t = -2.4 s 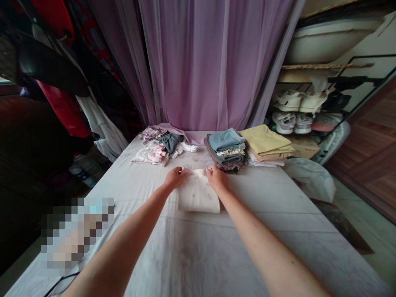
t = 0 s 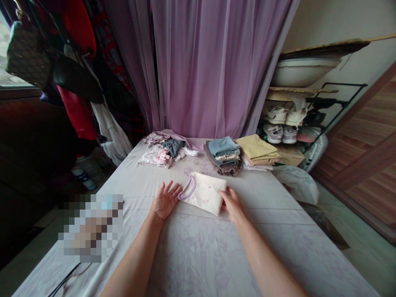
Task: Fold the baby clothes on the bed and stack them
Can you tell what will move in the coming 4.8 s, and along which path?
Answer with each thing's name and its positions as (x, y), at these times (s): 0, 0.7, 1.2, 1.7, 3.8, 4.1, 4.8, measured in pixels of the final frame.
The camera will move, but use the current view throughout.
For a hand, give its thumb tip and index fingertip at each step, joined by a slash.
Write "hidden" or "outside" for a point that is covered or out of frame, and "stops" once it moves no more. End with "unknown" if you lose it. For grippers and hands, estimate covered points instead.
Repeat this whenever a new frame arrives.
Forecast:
cream baby top with lilac collar: (204, 193) (207, 191) (208, 190) (208, 191) hidden hidden (258, 143)
left hand: (164, 183)/(173, 181) (188, 188)/(186, 182) (192, 188)/(186, 188) (194, 184)/(190, 180) unknown
right hand: (218, 189)/(221, 186) (222, 184)/(222, 183) (218, 185)/(219, 186) (217, 190)/(219, 186) (235, 193)/(229, 200) stops

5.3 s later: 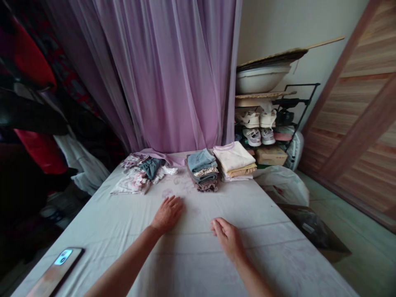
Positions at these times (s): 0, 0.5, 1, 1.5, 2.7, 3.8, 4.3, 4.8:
white baby shirt with pink print: (132, 182) (132, 182) (132, 182) (131, 183) (193, 224) (176, 223) (158, 224) (151, 223)
left hand: (179, 211)/(183, 204) (160, 216)/(161, 207) (157, 212)/(153, 204) (137, 192)/(138, 188) (151, 224)/(154, 211) (158, 238)/(161, 229) (83, 197)/(95, 201) (127, 211)/(131, 222)
right hand: (213, 220)/(209, 226) (211, 222)/(211, 226) (211, 222)/(212, 225) (213, 222)/(213, 226) (228, 241)/(223, 244) (173, 218)/(175, 212) (170, 169)/(171, 165) (157, 193)/(165, 179)

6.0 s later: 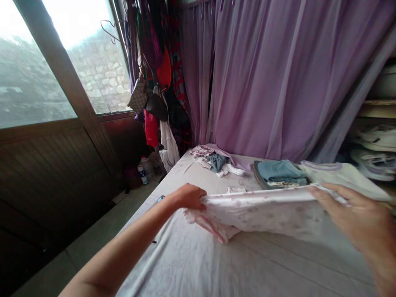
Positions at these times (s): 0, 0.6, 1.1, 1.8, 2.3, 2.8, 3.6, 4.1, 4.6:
white baby shirt with pink print: (260, 213) (246, 179) (230, 213) (229, 229) (228, 229) (228, 231) (225, 229) (227, 225) (226, 222)
left hand: (204, 207)/(203, 203) (205, 175)/(206, 176) (207, 232)/(196, 223) (199, 182)/(195, 178) (205, 198)/(208, 197) (217, 182)/(210, 191) (212, 168)/(208, 170) (219, 158)/(222, 165) (217, 155)/(213, 147)

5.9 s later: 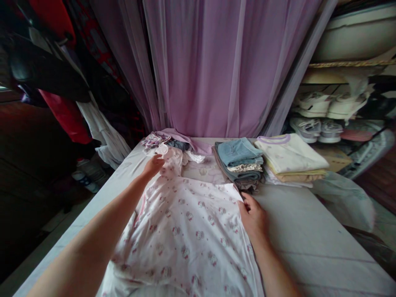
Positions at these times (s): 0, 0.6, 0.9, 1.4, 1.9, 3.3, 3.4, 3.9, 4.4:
white baby shirt with pink print: (186, 232) (185, 232) (186, 230) (190, 225) (187, 229) (193, 216) (193, 216) (191, 220) (191, 232)
left hand: (165, 161)/(162, 156) (164, 177)/(163, 178) (157, 172)/(159, 170) (141, 197)/(144, 189) (109, 274)/(122, 251) (146, 215)/(140, 213) (147, 217)/(141, 215) (138, 233)/(139, 228) (129, 243)/(122, 238)
right hand: (240, 200)/(240, 193) (239, 201)/(241, 192) (240, 200)/(241, 191) (240, 203)/(241, 193) outside/(241, 270) (256, 271)/(249, 258) (257, 271)/(249, 259) (256, 291)/(245, 289) (251, 282)/(242, 281)

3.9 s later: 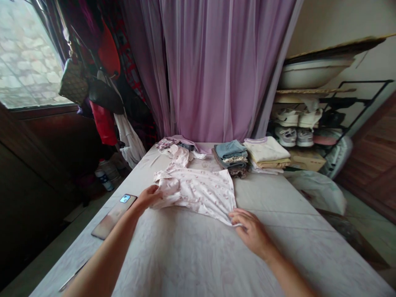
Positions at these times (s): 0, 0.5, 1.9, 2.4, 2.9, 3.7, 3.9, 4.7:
white baby shirt with pink print: (197, 191) (197, 200) (197, 200) (197, 200) (197, 200) (197, 200) (197, 200) (194, 200)
left hand: (164, 194)/(162, 195) (156, 203)/(150, 202) unknown
right hand: (239, 226)/(233, 226) (236, 220)/(231, 223) (232, 168)/(236, 171) (231, 165)/(236, 167) (236, 169)/(242, 165) (223, 184)/(220, 180) (224, 187)/(220, 184) (230, 174)/(224, 173)

